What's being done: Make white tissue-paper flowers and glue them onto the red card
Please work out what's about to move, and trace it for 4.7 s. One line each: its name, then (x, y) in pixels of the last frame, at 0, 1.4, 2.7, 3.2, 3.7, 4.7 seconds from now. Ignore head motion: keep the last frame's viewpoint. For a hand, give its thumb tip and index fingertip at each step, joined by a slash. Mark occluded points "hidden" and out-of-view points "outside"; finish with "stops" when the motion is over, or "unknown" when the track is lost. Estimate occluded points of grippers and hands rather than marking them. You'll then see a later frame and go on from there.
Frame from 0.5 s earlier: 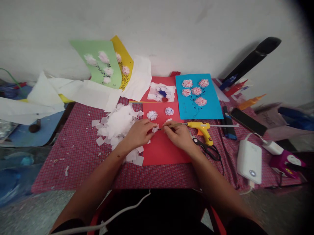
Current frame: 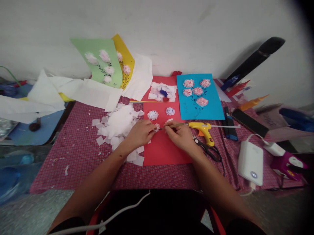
left hand: (155, 130)/(155, 131) (154, 129)/(160, 123) (157, 130)/(158, 131) stops

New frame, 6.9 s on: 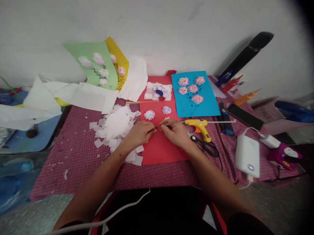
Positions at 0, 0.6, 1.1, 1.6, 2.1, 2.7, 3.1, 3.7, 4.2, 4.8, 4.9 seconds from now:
left hand: (154, 130)/(155, 132) (154, 130)/(154, 132) (146, 129)/(152, 121) (143, 131)/(151, 128) (143, 130)/(152, 126) (144, 129)/(150, 126) stops

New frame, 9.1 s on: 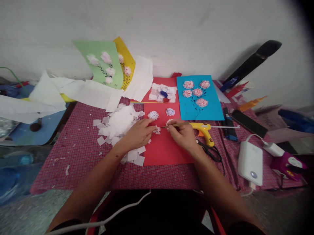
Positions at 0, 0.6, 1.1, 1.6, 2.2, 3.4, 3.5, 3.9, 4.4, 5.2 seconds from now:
thin wooden paintbrush: (177, 127) (176, 125) (179, 123) (177, 125) (177, 127) (173, 128) (173, 127) (168, 131) stops
left hand: (150, 132)/(158, 129) (148, 128)/(155, 124) (154, 160)/(169, 157) unknown
right hand: (170, 126)/(166, 127) (169, 126)/(165, 127) (173, 123)/(170, 123) (171, 126)/(168, 124) (171, 125)/(167, 130) (165, 129)/(161, 129) (164, 130)/(161, 130) (160, 132)/(156, 133) (160, 134)/(156, 133) (161, 132)/(158, 132)

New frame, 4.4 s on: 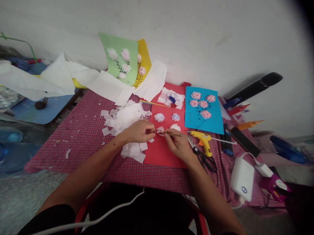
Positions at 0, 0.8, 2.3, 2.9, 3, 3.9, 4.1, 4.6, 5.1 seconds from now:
thin wooden paintbrush: (173, 134) (174, 133) (177, 131) (177, 131) (181, 131) (178, 130) (185, 129) (208, 125) (205, 125)
left hand: (154, 135)/(151, 136) (154, 139)/(150, 140) (155, 137)/(151, 138) (155, 137)/(151, 138) (155, 137)/(152, 138) (155, 137)/(152, 138) (155, 127)/(148, 131) (154, 122)/(147, 127) (148, 127)/(151, 128)
right hand: (166, 135)/(162, 134) (167, 134)/(163, 133) (169, 131)/(165, 131) (170, 131)/(166, 131) (172, 130)/(169, 130) (171, 130)/(167, 130) (178, 128)/(175, 127) (204, 121)/(200, 121) (204, 120)/(196, 121)

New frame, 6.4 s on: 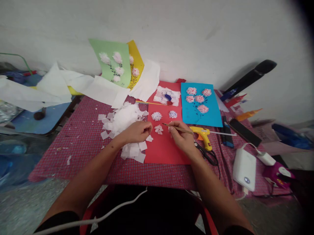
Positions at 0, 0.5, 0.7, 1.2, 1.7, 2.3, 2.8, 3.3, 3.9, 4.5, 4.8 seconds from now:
thin wooden paintbrush: (178, 129) (179, 127) (179, 127) (179, 127) (178, 129) (214, 140) (209, 143) (212, 145) (210, 145) (209, 150) (203, 150)
yellow hot glue gun: (203, 133) (203, 133) (203, 133) (203, 133) (203, 133) (202, 133) (202, 133) (200, 133) (198, 133) (196, 135) (189, 136)
small crumpled white tissue piece: (150, 138) (150, 138) (151, 138) (152, 131) (152, 131) (153, 131) (154, 132) stops
left hand: (146, 133)/(149, 134) (149, 137)/(149, 136) (149, 137)/(147, 138) (150, 130)/(150, 131) (151, 130)/(152, 131) (152, 130)/(151, 131) (154, 132)/(153, 133) (153, 133)/(154, 133) stops
right hand: (170, 128)/(169, 126) (172, 126)/(169, 126) (172, 126)/(168, 127) (173, 126)/(170, 125) (171, 128)/(167, 126) (206, 135)/(210, 134) (204, 140)/(206, 137) (203, 141)/(205, 141) (202, 141)/(203, 140) (199, 144)/(203, 145) (194, 146)/(197, 145)

